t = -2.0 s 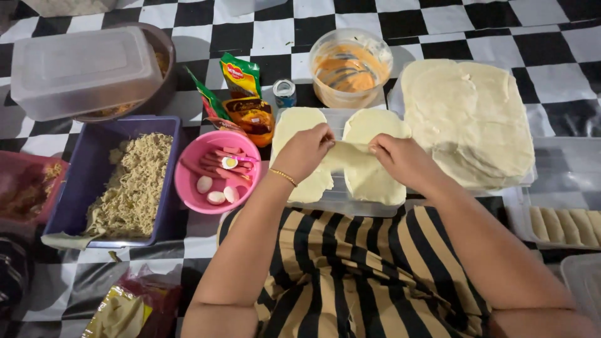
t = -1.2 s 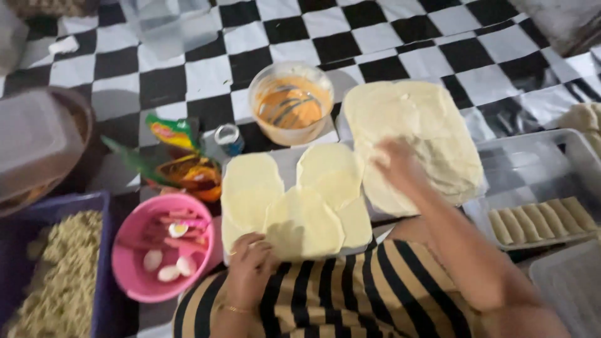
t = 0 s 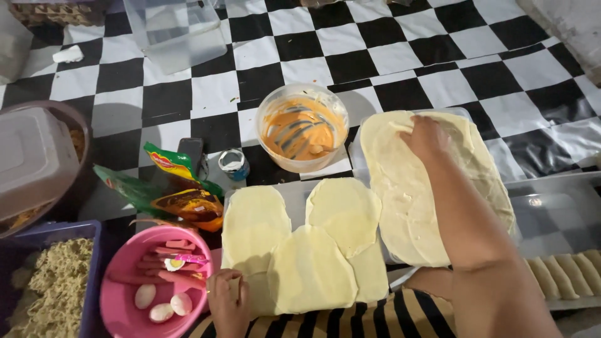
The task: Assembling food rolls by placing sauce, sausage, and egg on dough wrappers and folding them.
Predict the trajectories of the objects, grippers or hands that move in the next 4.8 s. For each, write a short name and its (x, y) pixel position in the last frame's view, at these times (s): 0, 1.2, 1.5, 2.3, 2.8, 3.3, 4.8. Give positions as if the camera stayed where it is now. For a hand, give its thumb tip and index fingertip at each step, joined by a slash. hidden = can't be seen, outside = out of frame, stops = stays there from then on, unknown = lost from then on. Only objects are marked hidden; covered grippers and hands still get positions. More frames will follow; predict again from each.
round dough wrapper: (423, 146) (402, 294) (354, 303) (293, 210) stops
small pink-handled knife: (188, 258) (188, 258) (188, 258) (188, 258) (166, 251) (220, 226) (301, 282)
halved boiled egg: (174, 264) (174, 264) (174, 264) (174, 264) (174, 264) (170, 253) (300, 303)
left hand: (244, 284)/(238, 274) (373, 306)/(350, 253) (330, 284)/(329, 281) (283, 246)/(280, 235) (182, 245)/(174, 253) (194, 241)/(185, 242) (300, 280)/(298, 263)
right hand: (404, 134)/(413, 121) (399, 261)/(398, 255) (376, 282)/(377, 283) (321, 245)/(315, 230) (200, 247)/(186, 240) (242, 236)/(232, 212) (319, 284)/(308, 267)

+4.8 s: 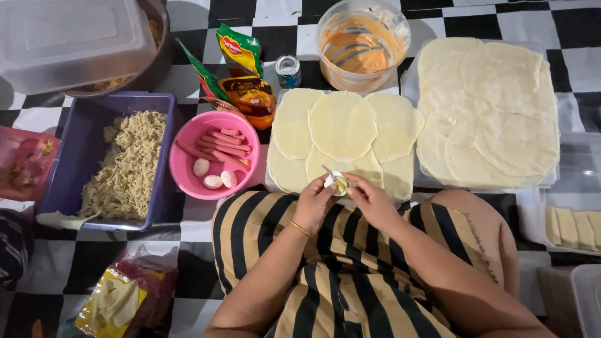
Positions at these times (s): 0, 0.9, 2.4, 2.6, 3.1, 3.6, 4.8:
small pink-handled knife: (338, 178) (361, 187) (335, 172) (340, 166) (394, 172) (396, 178) (325, 170)
halved boiled egg: (337, 184) (318, 161) (333, 174) (337, 171) (378, 165) hidden (319, 165)
left hand: (334, 186)/(334, 174) (325, 166)/(324, 160) (333, 179)/(331, 166) (338, 175)/(336, 162) (379, 172)/(378, 165) (385, 166)/(380, 170) (324, 169)/(325, 156)
right hand: (351, 190)/(344, 175) (360, 193)/(362, 186) (351, 183)/(342, 165) (359, 177)/(351, 158) (401, 183)/(403, 171) (407, 190)/(406, 177) (345, 182)/(333, 160)

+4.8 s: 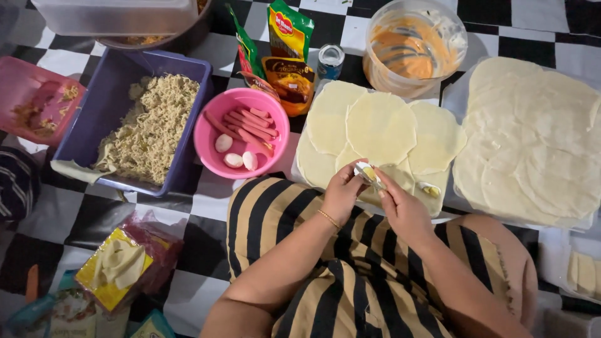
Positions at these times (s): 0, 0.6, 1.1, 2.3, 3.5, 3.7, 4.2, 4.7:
small pink-handled knife: (372, 179) (348, 165) (337, 173) (335, 150) (351, 149) (352, 149) (386, 151) (395, 166)
halved boiled egg: (364, 172) (322, 162) (321, 162) (329, 149) (342, 141) (344, 144) (359, 135) hidden
boiled egg slice: hidden (342, 161) (331, 167) hidden hidden hidden (339, 171) (339, 171)
left hand: (362, 175)/(364, 161) (327, 165)/(325, 154) (327, 168)/(323, 162) (323, 149)/(326, 139) (338, 142)/(341, 127) (338, 143)/(342, 128) (370, 140)/(365, 130) (376, 152)/(371, 146)
right hand: (384, 194)/(377, 169) (359, 179)/(352, 159) (341, 185)/(340, 176) (346, 163)/(341, 143) (362, 166)/(352, 145) (362, 164)/(356, 142) (394, 161)/(392, 150) (411, 179)/(406, 169)

